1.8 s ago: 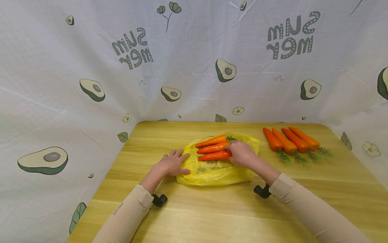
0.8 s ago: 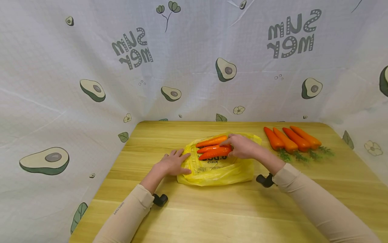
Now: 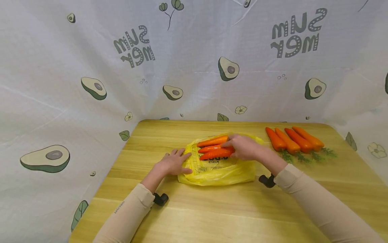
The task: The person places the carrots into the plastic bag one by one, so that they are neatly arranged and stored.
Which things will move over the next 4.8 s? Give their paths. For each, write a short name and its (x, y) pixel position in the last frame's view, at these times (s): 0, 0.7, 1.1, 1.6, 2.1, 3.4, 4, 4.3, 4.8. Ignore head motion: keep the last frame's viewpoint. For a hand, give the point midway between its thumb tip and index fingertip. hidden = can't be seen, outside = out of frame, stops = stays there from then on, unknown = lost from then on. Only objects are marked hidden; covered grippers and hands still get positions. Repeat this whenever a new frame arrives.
right hand: (233, 153) (232, 157) (235, 151) (255, 140) (274, 135) (290, 140) (289, 142) (287, 144) (286, 146)

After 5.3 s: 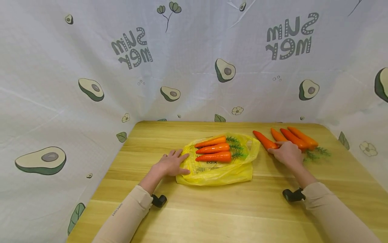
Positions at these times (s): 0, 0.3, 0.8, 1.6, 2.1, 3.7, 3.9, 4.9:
red-orange carrot: (266, 141) (265, 142) (264, 139) (265, 132) (260, 130) (221, 148) (220, 155) (217, 167)
right hand: (281, 147) (279, 147) (281, 144) (282, 136) (278, 135) (242, 148) (239, 153) (234, 166)

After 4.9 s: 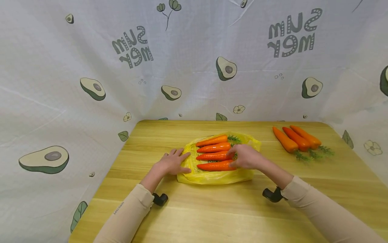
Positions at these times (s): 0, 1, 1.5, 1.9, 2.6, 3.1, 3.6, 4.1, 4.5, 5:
right hand: (235, 165) (239, 156) (260, 139) (274, 135) (289, 135) (298, 135) (299, 140) (299, 140) (300, 143) (300, 145)

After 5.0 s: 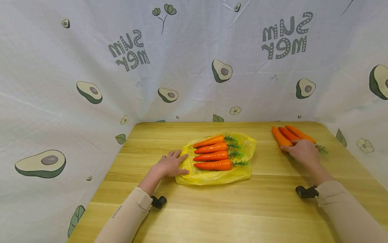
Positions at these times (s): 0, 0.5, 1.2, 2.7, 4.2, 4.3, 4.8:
light orange carrot: (282, 138) (282, 139) (279, 138) (254, 126) (223, 137) (222, 138) (214, 141)
right hand: (295, 145) (294, 146) (294, 143) (271, 132) (240, 138) (238, 139) (232, 140)

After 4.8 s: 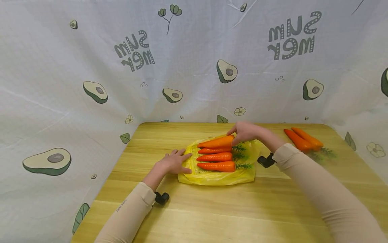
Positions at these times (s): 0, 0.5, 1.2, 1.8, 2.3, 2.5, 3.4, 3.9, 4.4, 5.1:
right hand: (236, 141) (234, 141) (233, 140) (237, 132) (250, 127) (256, 125) (288, 123) (299, 127) (305, 131) (312, 139)

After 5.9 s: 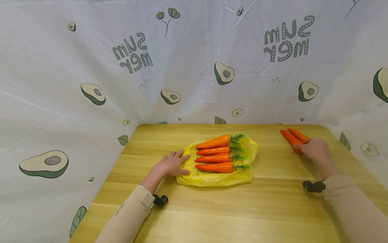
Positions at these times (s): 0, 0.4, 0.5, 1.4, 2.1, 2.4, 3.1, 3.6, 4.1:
red-orange carrot: (293, 140) (293, 140) (292, 140) (287, 136) (272, 128) (264, 127) (251, 129) (240, 135) (229, 142)
right hand: (308, 149) (308, 152) (309, 152) (304, 146) (289, 134) (281, 132) (267, 133) (257, 139) (245, 143)

